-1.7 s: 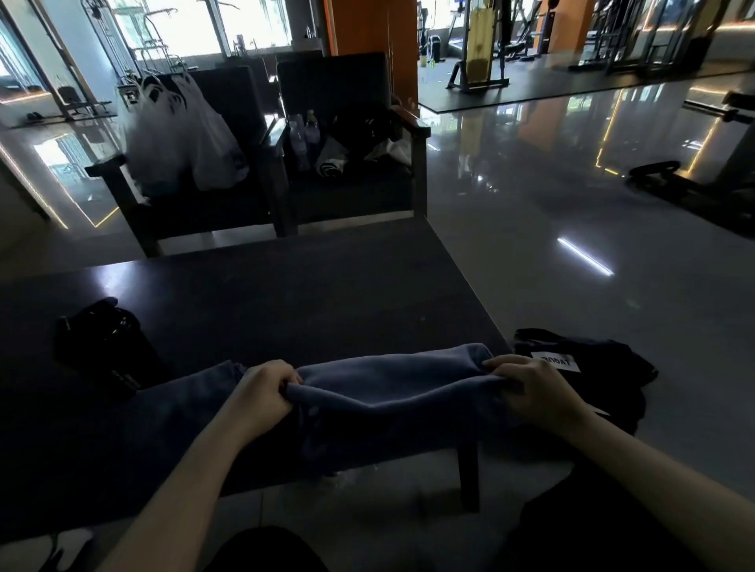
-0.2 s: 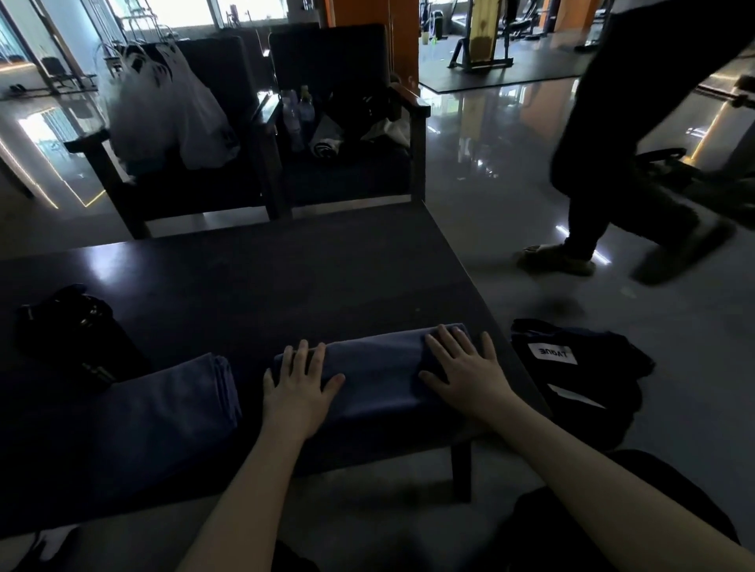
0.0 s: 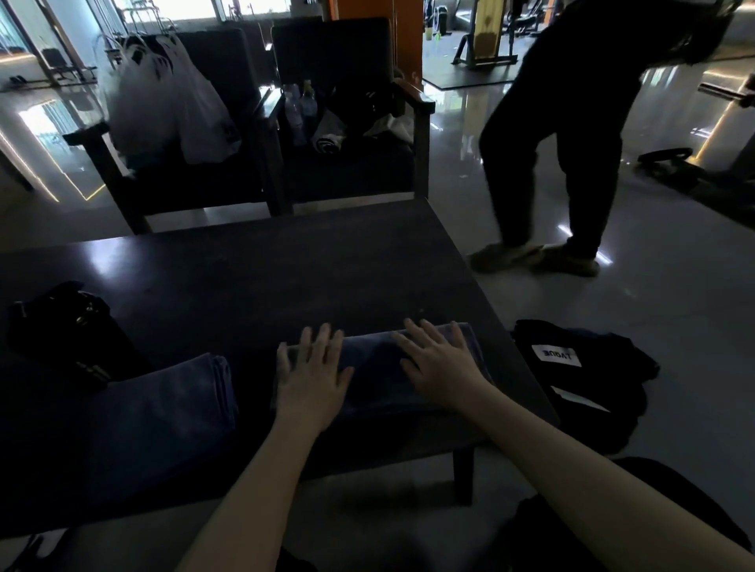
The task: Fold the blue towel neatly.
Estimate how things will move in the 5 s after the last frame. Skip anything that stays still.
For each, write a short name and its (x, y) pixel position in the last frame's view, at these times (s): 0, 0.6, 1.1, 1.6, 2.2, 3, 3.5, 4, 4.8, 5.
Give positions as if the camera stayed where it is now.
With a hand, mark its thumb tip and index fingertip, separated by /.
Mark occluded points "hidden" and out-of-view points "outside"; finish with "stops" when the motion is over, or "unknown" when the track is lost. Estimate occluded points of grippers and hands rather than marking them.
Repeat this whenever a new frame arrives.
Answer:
blue towel: (380, 372) (380, 372) (373, 378) (384, 370) (439, 369) (454, 363) (449, 369) (449, 369) (431, 373) (405, 365)
left hand: (353, 359)/(336, 325) (353, 361)/(334, 332) (324, 379)/(275, 362) (329, 340)/(299, 301) (434, 375)/(443, 340) (441, 352)/(432, 327) (441, 368)/(437, 326) (445, 368)/(430, 330) (407, 366)/(387, 329) (380, 356)/(356, 318)
right hand: (400, 358)/(394, 326) (409, 362)/(415, 327) (427, 358)/(427, 328) (429, 346)/(425, 343) (423, 322)/(429, 321) (485, 329)/(491, 311) (457, 339)/(462, 310) (457, 353)/(473, 321) (455, 363)/(451, 325) (428, 355)/(427, 317)

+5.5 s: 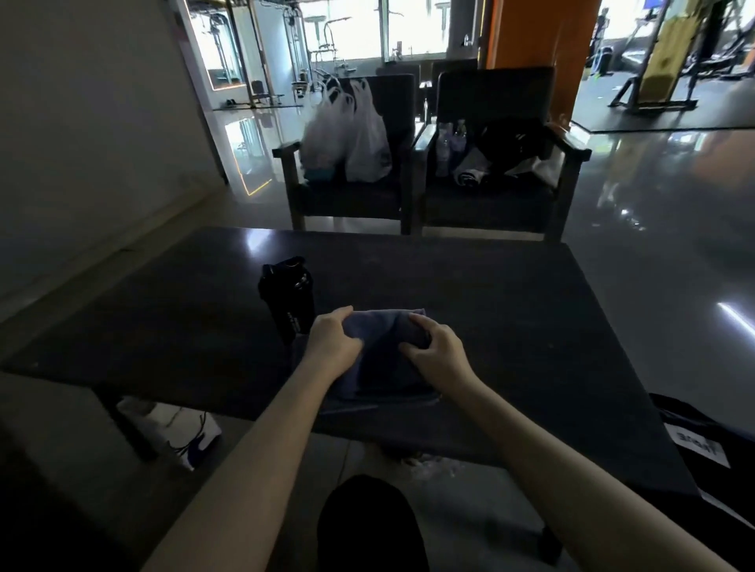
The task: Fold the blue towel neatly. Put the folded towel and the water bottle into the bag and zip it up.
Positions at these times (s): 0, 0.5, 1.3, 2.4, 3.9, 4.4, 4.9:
blue towel: (381, 354) (342, 354) (341, 354) (357, 353) outside outside outside
blue towel: (372, 405) (372, 405) (338, 393) (357, 394) hidden hidden hidden
left hand: (356, 337)/(349, 303) (317, 340)/(300, 315) (326, 344)/(289, 345) (339, 345)/(314, 344) outside/(740, 397) (751, 455)/(722, 438) (698, 466)/(693, 460)
right hand: (402, 343)/(410, 310) (357, 346)/(364, 318) (342, 344)/(362, 355) (364, 354)/(390, 342) outside outside outside

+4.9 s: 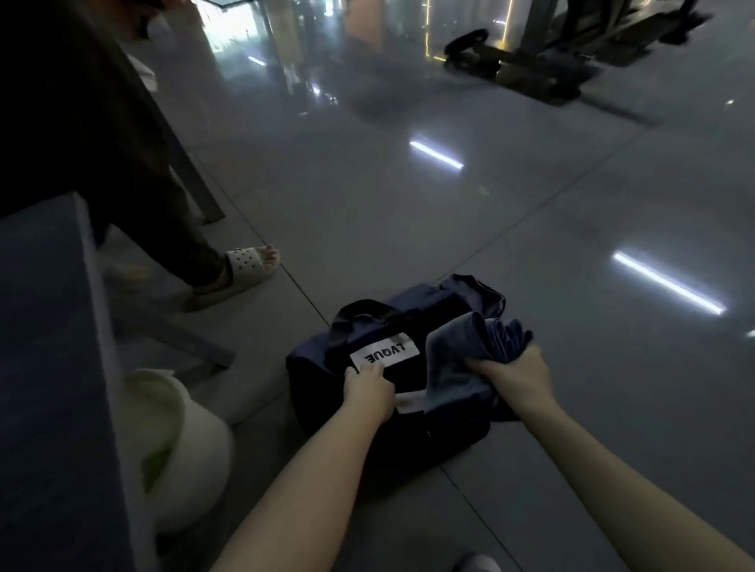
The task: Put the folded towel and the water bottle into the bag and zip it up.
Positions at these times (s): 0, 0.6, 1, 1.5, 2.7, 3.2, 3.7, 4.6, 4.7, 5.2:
blue towel: (470, 360) (457, 362) (455, 366) (424, 333) (424, 348) hidden hidden hidden hidden hidden
navy duffel bag: (401, 377) (401, 377) (388, 377) (382, 368) (391, 371) (385, 381) (396, 390) stops
left hand: (383, 397)/(382, 383) (384, 359)/(386, 341) (383, 329)/(381, 328) (370, 304)/(360, 310) (382, 319)/(369, 322) (341, 345)/(331, 342) (176, 472)/(183, 429) unknown
right hand: (470, 359)/(506, 350) (456, 361)/(491, 353) (453, 367)/(488, 354) (422, 347)/(443, 334) (424, 347)/(443, 345) (401, 344)/(416, 336) (297, 428)/(317, 397) unknown

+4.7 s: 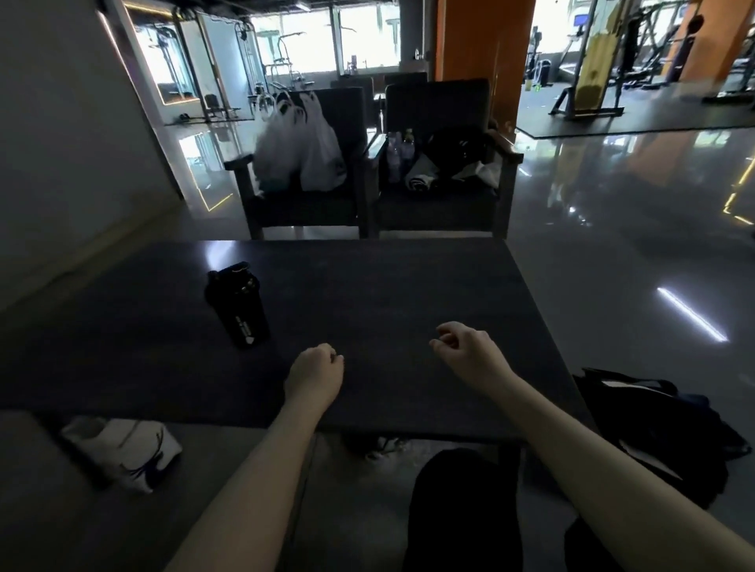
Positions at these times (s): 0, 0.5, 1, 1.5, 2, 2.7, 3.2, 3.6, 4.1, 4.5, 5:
black water bottle: (238, 305) (238, 305) (243, 296) (395, 300) (620, 306) outside outside outside outside outside outside
navy duffel bag: (658, 430) (658, 430) (658, 430) (658, 430) (658, 430) (658, 430) (658, 430) (627, 420) (623, 422) (631, 422) (635, 443)
left hand: (338, 353)/(334, 357) (262, 337)/(217, 329) (274, 309)/(235, 303) (409, 331)/(385, 296) (611, 351)/(587, 301) (693, 413)/(683, 415) (696, 473)/(684, 462) (662, 479)/(661, 473) (658, 481)/(654, 472) (668, 475)/(683, 471) (635, 470)/(639, 476)
right hand: (432, 339)/(438, 323) (347, 320)/(344, 311) (371, 323)/(366, 316) (416, 309)/(438, 270) (601, 316)/(637, 280) outside outside outside outside outside outside

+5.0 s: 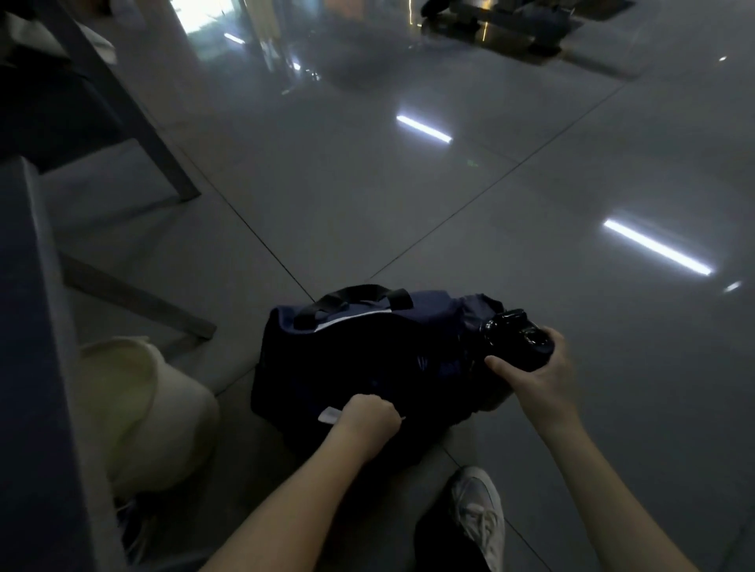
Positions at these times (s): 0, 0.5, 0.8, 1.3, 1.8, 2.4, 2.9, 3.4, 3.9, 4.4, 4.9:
black water bottle: (510, 351) (520, 360) (529, 356) (489, 331) hidden hidden hidden hidden hidden hidden hidden
left hand: (375, 414)/(386, 407) (424, 412)/(433, 398) (471, 367)/(475, 361) (454, 330)/(450, 332) (443, 334)/(451, 335) (470, 314)/(474, 317) (466, 312)/(468, 315) (468, 311)/(470, 314) (489, 321)/(490, 321) (467, 323)/(473, 317) (360, 360)/(355, 334)
right hand: (487, 359)/(532, 327) (498, 370)/(542, 340) (515, 367)/(555, 337) (463, 347)/(500, 315) (468, 338)/(458, 335) (471, 346)/(458, 352) (507, 355)/(533, 354) (495, 356)/(489, 348) (494, 355)/(480, 357) (459, 349)/(460, 351) (485, 340)/(481, 361)

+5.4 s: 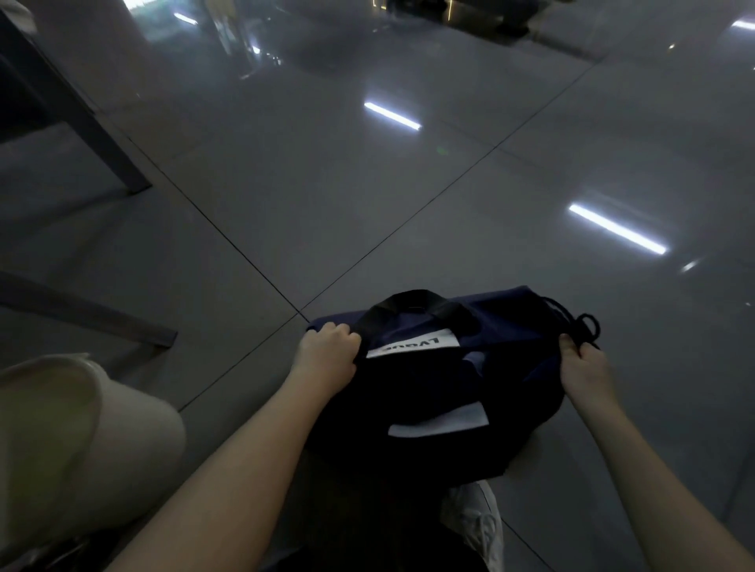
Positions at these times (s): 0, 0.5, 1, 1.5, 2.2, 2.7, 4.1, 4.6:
navy duffel bag: (434, 380) (433, 391) (443, 392) (447, 391) (451, 391) stops
left hand: (351, 354)/(351, 337) (330, 403)/(318, 393) (299, 373)/(302, 372) (289, 373)/(291, 369) (324, 369)/(324, 374) (321, 375)/(317, 368) (332, 350)/(336, 357) (334, 359)/(341, 364)
right hand: (566, 331)/(566, 347) (552, 343)/(568, 353) (433, 384)/(428, 354) (398, 358)/(404, 365) (385, 302)/(391, 305) (357, 378)/(364, 370) (330, 361)/(351, 357) (339, 353)/(343, 345)

